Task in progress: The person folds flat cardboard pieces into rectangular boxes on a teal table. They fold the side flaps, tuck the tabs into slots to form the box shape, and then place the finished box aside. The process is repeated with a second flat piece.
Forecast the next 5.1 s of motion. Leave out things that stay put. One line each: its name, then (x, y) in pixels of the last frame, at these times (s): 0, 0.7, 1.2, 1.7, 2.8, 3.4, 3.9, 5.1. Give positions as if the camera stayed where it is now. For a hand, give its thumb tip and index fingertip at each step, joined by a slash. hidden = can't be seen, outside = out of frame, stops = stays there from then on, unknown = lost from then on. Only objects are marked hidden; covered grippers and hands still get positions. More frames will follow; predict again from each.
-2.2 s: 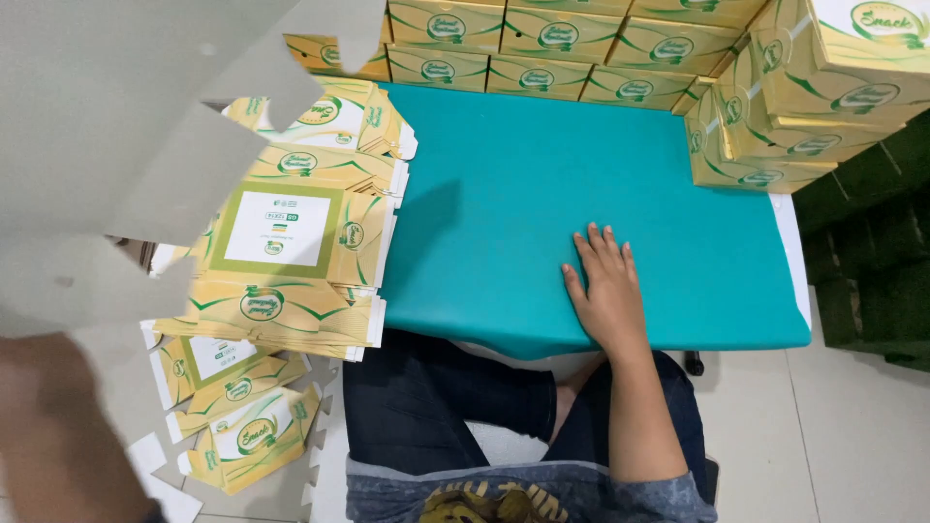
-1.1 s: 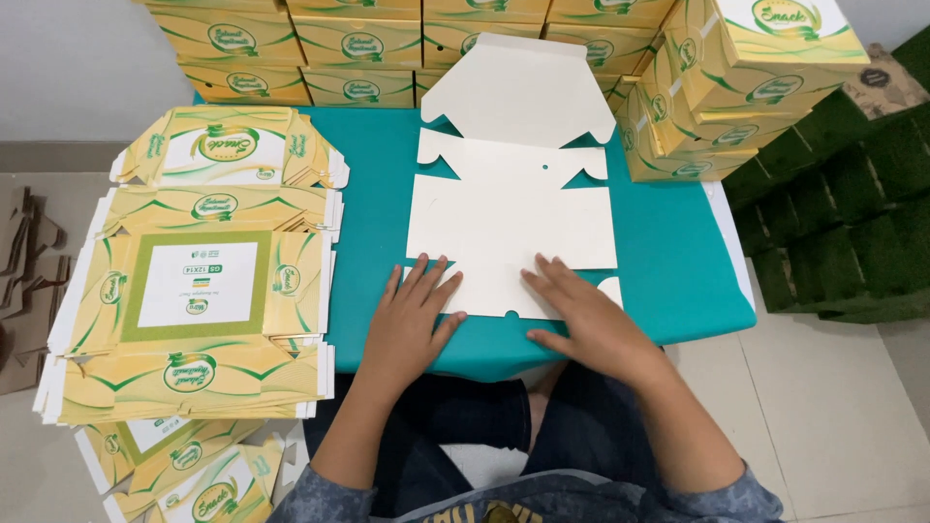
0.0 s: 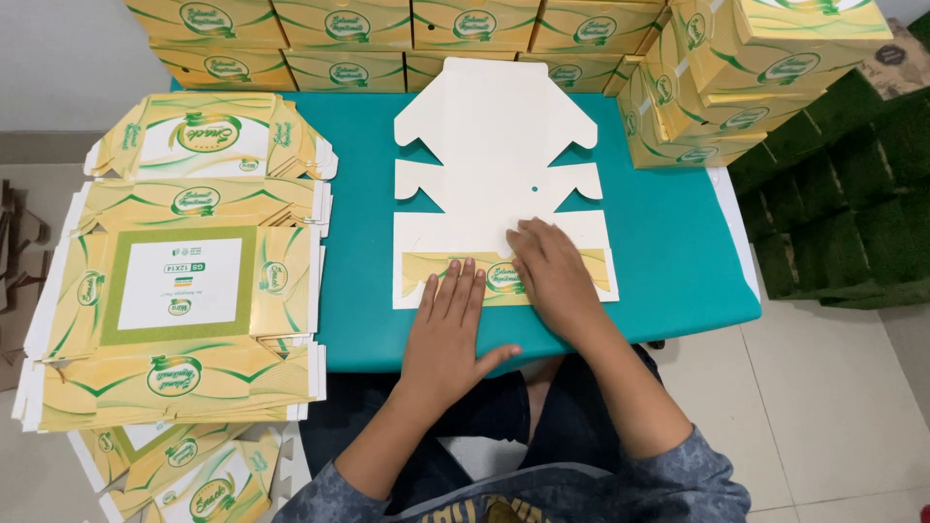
yellow and white cardboard box blank: (498, 200) (501, 198) (499, 202) (497, 198) (509, 228) (495, 204) (497, 206) (498, 217)
left hand: (521, 348)/(483, 274) (501, 373)/(480, 280) (491, 365)/(464, 282) (498, 367)/(475, 283) (465, 255)/(475, 238) (480, 207)/(466, 179) (485, 212)/(468, 179) (455, 306)/(447, 268)
right hand: (510, 264)/(505, 239) (545, 321)/(553, 269) (467, 333)/(468, 274) (563, 311)/(554, 262) (545, 250)/(548, 234) (515, 193)/(508, 169) (497, 281)/(510, 234) (524, 294)/(544, 253)

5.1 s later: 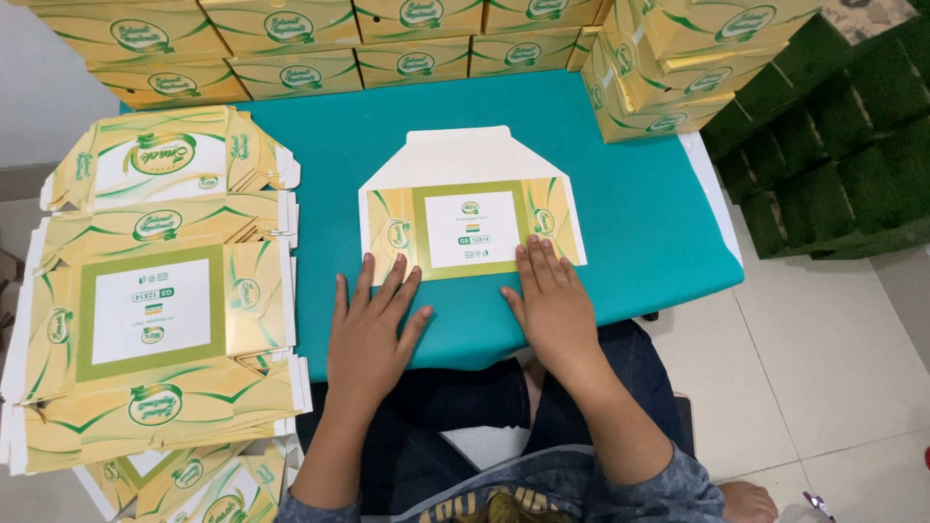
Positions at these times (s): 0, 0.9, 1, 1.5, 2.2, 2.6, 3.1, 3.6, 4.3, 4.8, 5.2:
yellow and white cardboard box blank: (469, 212) (475, 225) (473, 223) (476, 215) (475, 192) (478, 193) (475, 196) (477, 199) (507, 139) (468, 215) (462, 216)
left hand: (431, 307)/(421, 268) (395, 308)/(346, 277) (398, 306)/(357, 277) (412, 257)/(393, 224) (497, 314)/(457, 243) (466, 302)/(459, 244) unknown
right hand: (502, 288)/(521, 245) (572, 267)/(642, 219) (572, 263)/(620, 221) (571, 220)/(570, 206) (486, 274)/(505, 225) (453, 302)/(459, 248) (550, 287)/(548, 246) (533, 279)/(520, 261) (606, 129)/(622, 106) (450, 313)/(426, 301) (436, 335)/(425, 308)

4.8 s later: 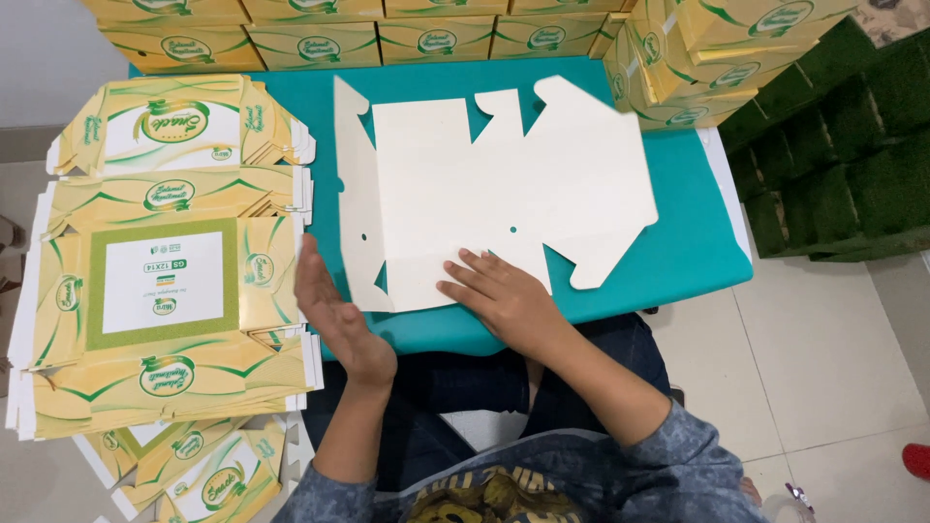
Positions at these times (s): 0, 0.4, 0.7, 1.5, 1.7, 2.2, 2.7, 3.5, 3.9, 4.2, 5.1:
yellow and white cardboard box blank: (484, 193) (477, 194) (463, 197) (455, 194) (457, 196) (461, 201) (463, 194) (471, 188) (459, 188) (466, 187) (473, 185)
left hand: (340, 310)/(308, 247) (328, 296)/(358, 246) (331, 268)/(323, 258) (384, 294)/(352, 255) (384, 297)/(352, 256) (385, 296)/(356, 260) (394, 299)/(365, 253) (446, 334)/(365, 251) (439, 315)/(388, 251) (439, 319)/(394, 256) (463, 300)/(414, 251)
right hand: (461, 293)/(437, 280) (447, 315)/(436, 286) (448, 309)/(436, 288) (386, 283)/(375, 257) (370, 277)/(361, 253) (372, 286)/(362, 259) (450, 292)/(437, 258) (468, 237)/(487, 225) (453, 232)/(464, 204) (420, 277)/(408, 259) (477, 265)/(464, 249)

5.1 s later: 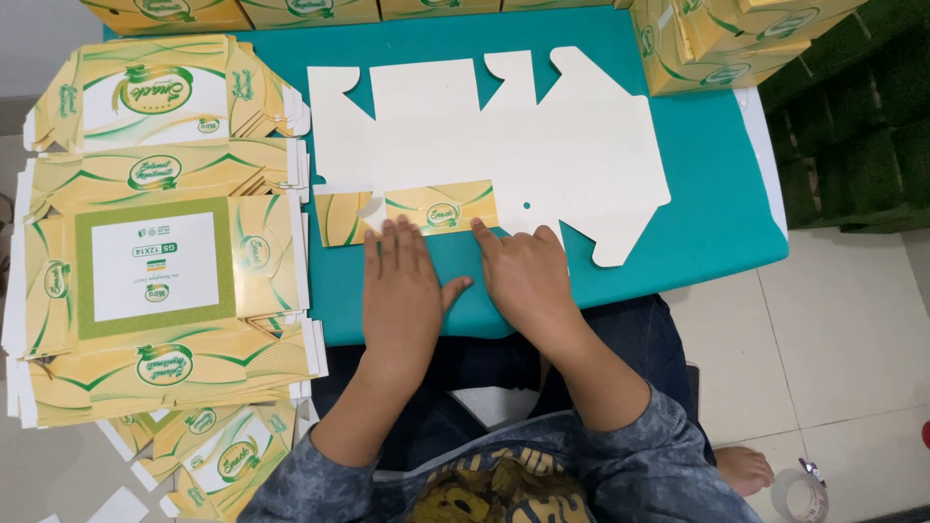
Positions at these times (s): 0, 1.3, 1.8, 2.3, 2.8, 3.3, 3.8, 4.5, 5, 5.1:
left hand: (476, 280)/(424, 229) (539, 296)/(499, 212) (552, 299)/(513, 213) (549, 298)/(508, 215) (550, 298)/(509, 217) (563, 294)/(512, 216) unknown
right hand: (491, 243)/(477, 226) (577, 249)/(574, 220) (544, 227)/(540, 189) (551, 253)/(529, 218) (549, 235)/(533, 203) (588, 267)/(598, 216) (612, 231)/(609, 205) (590, 166)/(596, 132) (613, 229)/(618, 189) (634, 228)/(642, 192)

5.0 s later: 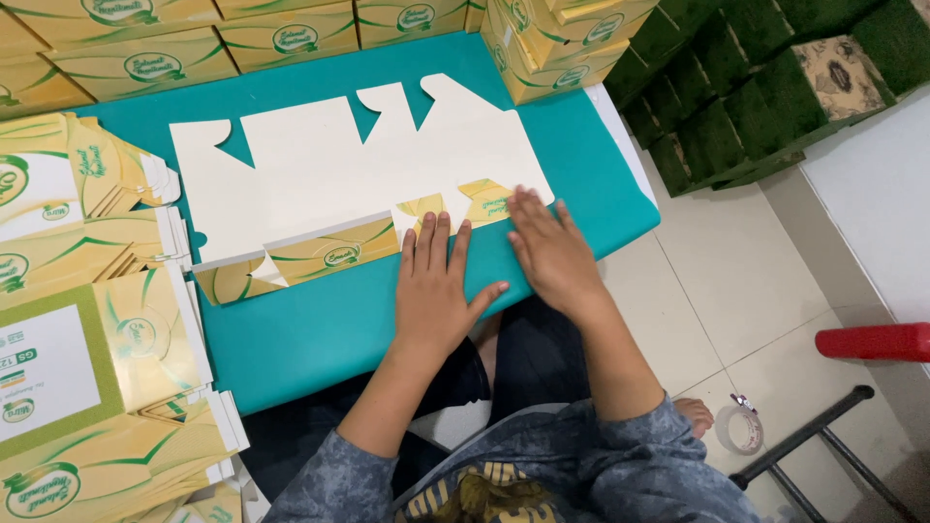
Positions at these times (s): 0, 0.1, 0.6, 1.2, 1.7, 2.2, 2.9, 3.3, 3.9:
yellow and white cardboard box blank: (368, 185) (369, 185) (382, 188) (386, 202) (387, 206) (398, 214) (414, 200) (412, 191) (404, 198)
left hand: (510, 286)/(467, 223) (511, 286)/(467, 224) (503, 304)/(473, 234) (482, 344)/(471, 264) (480, 350)/(469, 270) (440, 346)/(415, 305) (392, 367)/(377, 331) (406, 362)/(402, 348) (399, 357)/(396, 354)
right hand: (508, 239)/(505, 200) (527, 234)/(527, 198) (551, 259)/(539, 232) (560, 270)/(543, 257) (562, 249)/(546, 241) (502, 339)/(502, 332) (417, 351)/(411, 341) (433, 343)/(426, 336) (424, 347)/(399, 327)

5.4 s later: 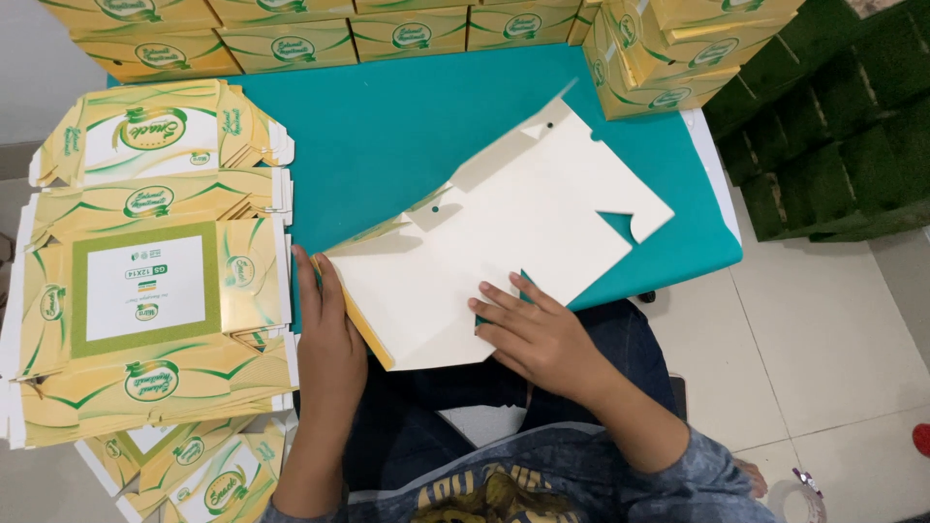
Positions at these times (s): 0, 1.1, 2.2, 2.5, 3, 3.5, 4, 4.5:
yellow and white cardboard box blank: (494, 240) (506, 236) stops
left hand: (337, 305)/(324, 250) (363, 298)/(355, 259) (402, 334)/(383, 273) (401, 333)/(384, 272) (463, 331)/(434, 276) (487, 367)/(457, 277) (478, 353)/(462, 279) (475, 338)/(457, 279)
right hand: (482, 340)/(473, 328) (403, 305)/(388, 267) (407, 339)/(400, 292) (404, 343)/(392, 295) (481, 339)/(460, 297) (466, 262)/(473, 217) (462, 318)/(474, 271) (466, 316)/(461, 270)

